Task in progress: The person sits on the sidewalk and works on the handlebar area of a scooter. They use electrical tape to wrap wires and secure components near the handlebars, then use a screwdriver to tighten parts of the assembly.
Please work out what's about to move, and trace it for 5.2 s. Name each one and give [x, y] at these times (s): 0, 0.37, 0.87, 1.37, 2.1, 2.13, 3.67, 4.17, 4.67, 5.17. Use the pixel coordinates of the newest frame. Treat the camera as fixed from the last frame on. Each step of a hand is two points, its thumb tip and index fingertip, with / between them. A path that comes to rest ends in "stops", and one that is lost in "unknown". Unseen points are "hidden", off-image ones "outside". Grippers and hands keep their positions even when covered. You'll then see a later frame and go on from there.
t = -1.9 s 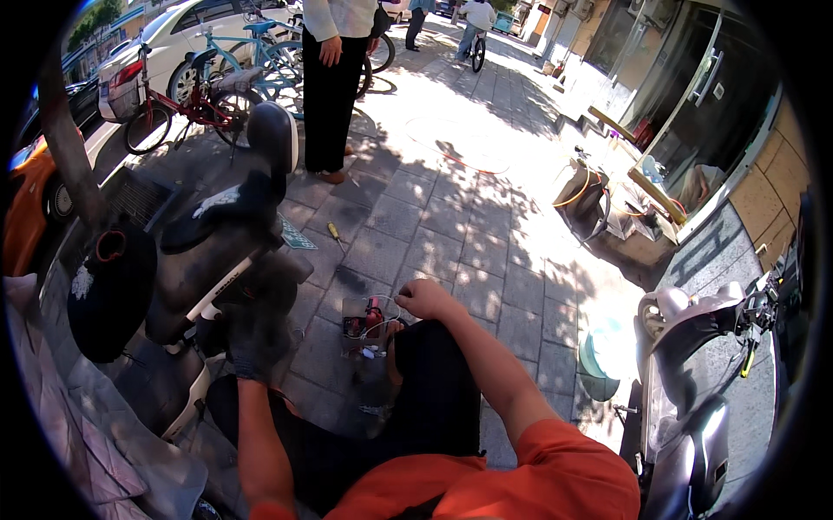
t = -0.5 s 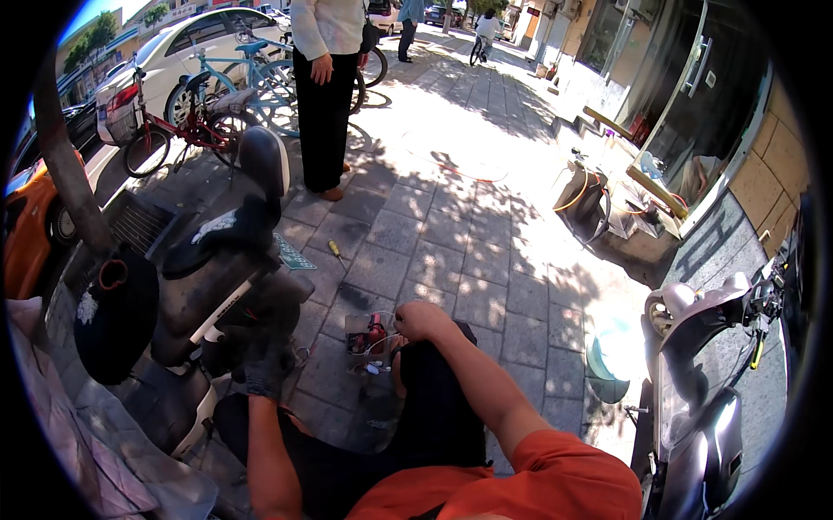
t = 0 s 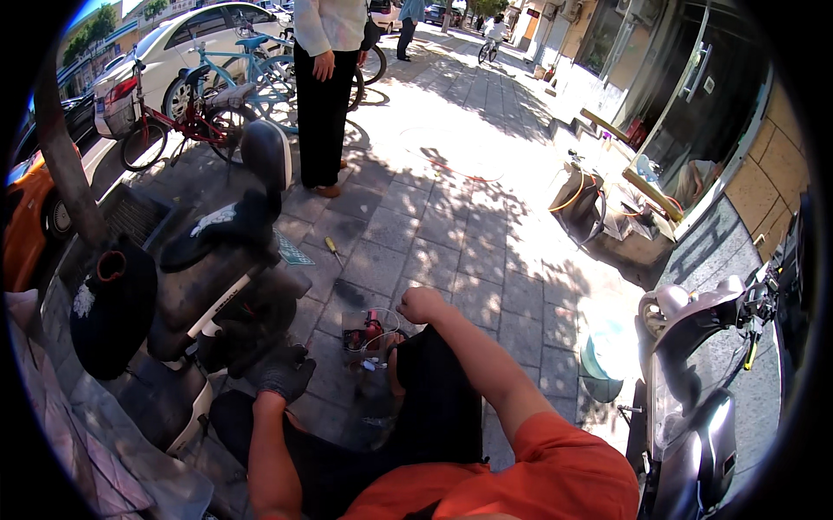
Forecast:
left hand: [311, 362]/[301, 349] [315, 377]/[308, 365] [320, 377]/[313, 365] [320, 377]/[313, 365] [320, 377]/[314, 364] [320, 377]/[315, 364] [328, 376]/[322, 365] stops

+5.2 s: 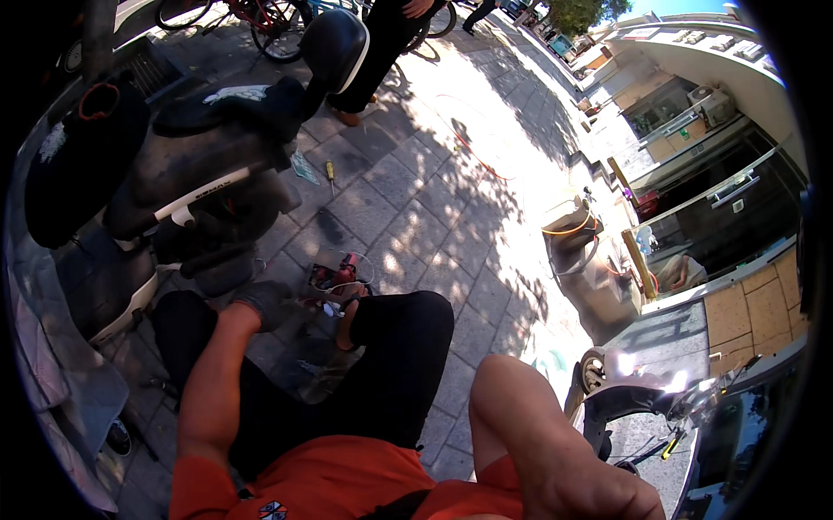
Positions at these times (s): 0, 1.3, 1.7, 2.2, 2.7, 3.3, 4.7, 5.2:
red and green wire bundle: [228, 205] [246, 193] [232, 189] [227, 195] [225, 198] [230, 196] [238, 201] [231, 210]
left hand: [294, 311]/[291, 295] [225, 177]/[229, 187] [211, 176]/[220, 187] [203, 177]/[217, 183] [202, 180]/[221, 185] [221, 188]/[222, 186] [228, 184]/[224, 191] [226, 200]/[222, 206]

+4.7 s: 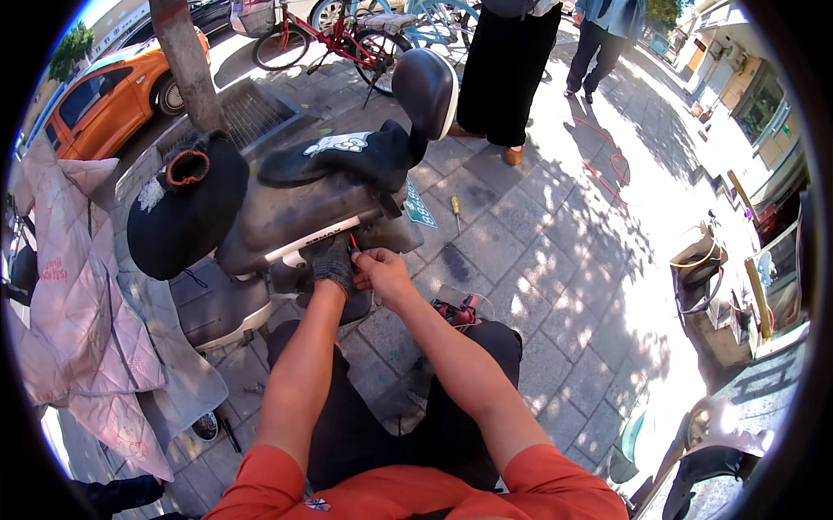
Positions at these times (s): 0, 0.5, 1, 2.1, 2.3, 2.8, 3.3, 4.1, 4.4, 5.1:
red and green wire bundle: [354, 244] [349, 252] [350, 244] [343, 244] [339, 242] [337, 240] [339, 234] hidden hidden hidden
left hand: [344, 227]/[342, 233] [345, 240]/[342, 245] [344, 234]/[350, 238] [334, 241]/[338, 242] [325, 235]/[336, 241] [335, 246]/[331, 241] [334, 233]/[339, 231] [314, 228]/[324, 224] [317, 225]/[332, 225] [314, 252]/[315, 240]
right hand: [355, 254]/[356, 260] [348, 251]/[348, 257] [350, 237]/[351, 242] [350, 244]/[345, 241] [350, 244]/[343, 241] [349, 232]/[342, 241] [347, 233]/[342, 229] [331, 233]/[325, 229] stops

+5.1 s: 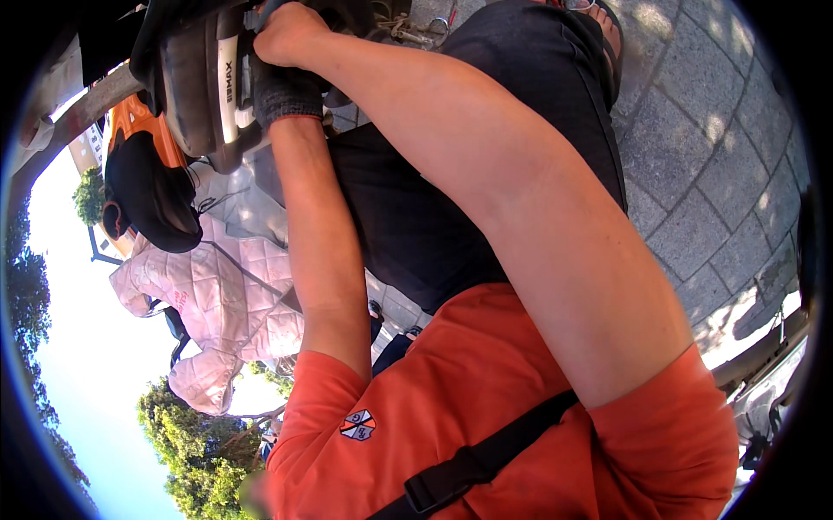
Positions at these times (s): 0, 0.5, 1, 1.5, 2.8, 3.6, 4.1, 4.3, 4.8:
left hand: [302, 55]/[297, 43] [298, 50]/[290, 42] [286, 57]/[279, 50] [286, 55]/[278, 49] [287, 46]/[284, 49] [280, 56]/[276, 56] stops
right hand: [265, 41]/[270, 35] [262, 41]/[269, 33] [258, 42]/[258, 37] [257, 44]/[257, 40] [256, 32]/[263, 32] [255, 43]/[254, 41] stops

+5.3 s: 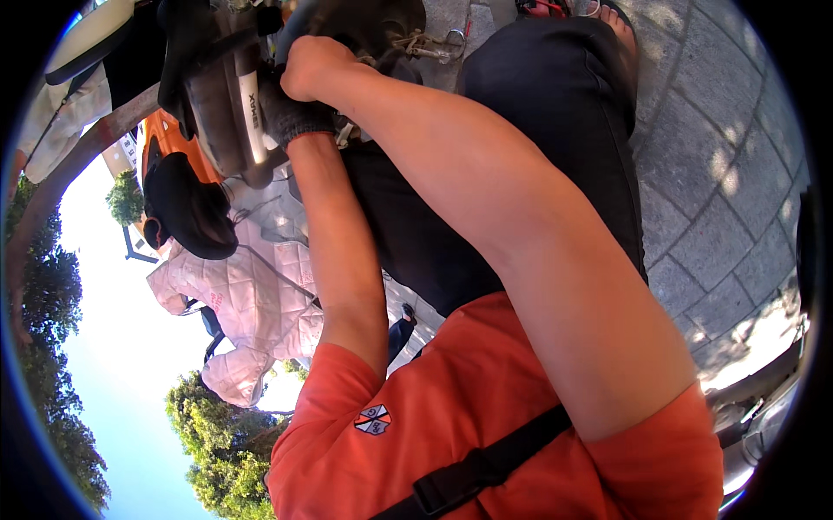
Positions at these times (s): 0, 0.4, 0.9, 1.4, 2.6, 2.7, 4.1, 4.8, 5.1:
left hand: [301, 76]/[300, 67] [297, 67]/[295, 55] [315, 90]/[300, 71] [277, 76]/[270, 48] [306, 65]/[287, 53] [306, 65]/[287, 54] [265, 82]/[271, 72] [264, 77]/[269, 67] [254, 79]/[260, 74]
right hand: [292, 75]/[300, 70] [432, 143]/[422, 122] [457, 148]/[439, 128] [458, 144]/[437, 123] [462, 137]/[442, 114] [462, 136]/[441, 114] [600, 243]/[594, 206] [621, 287]/[618, 244] [628, 287]/[624, 244]

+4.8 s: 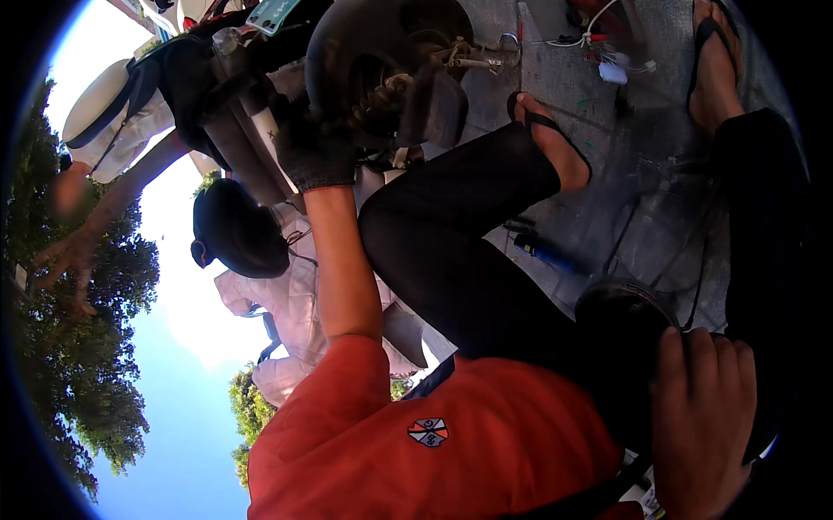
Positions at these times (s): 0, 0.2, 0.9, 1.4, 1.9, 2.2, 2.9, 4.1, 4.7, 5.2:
left hand: [289, 111]/[292, 101] [279, 114]/[284, 109] [279, 103]/[290, 102] [280, 114]/[276, 108] [289, 111]/[287, 104] [307, 100]/[308, 100] [293, 97]/[299, 103] [294, 111]/[302, 108] [278, 112]/[292, 104] [281, 117]/[287, 108]
right hand: [675, 384]/[682, 333] [685, 382]/[690, 333] [705, 368]/[709, 312] [716, 354]/[723, 302] [726, 346]/[735, 299] [724, 340]/[734, 296] [726, 344]/[736, 298] [733, 352]/[741, 300] [730, 358]/[737, 299] [732, 360]/[738, 301]

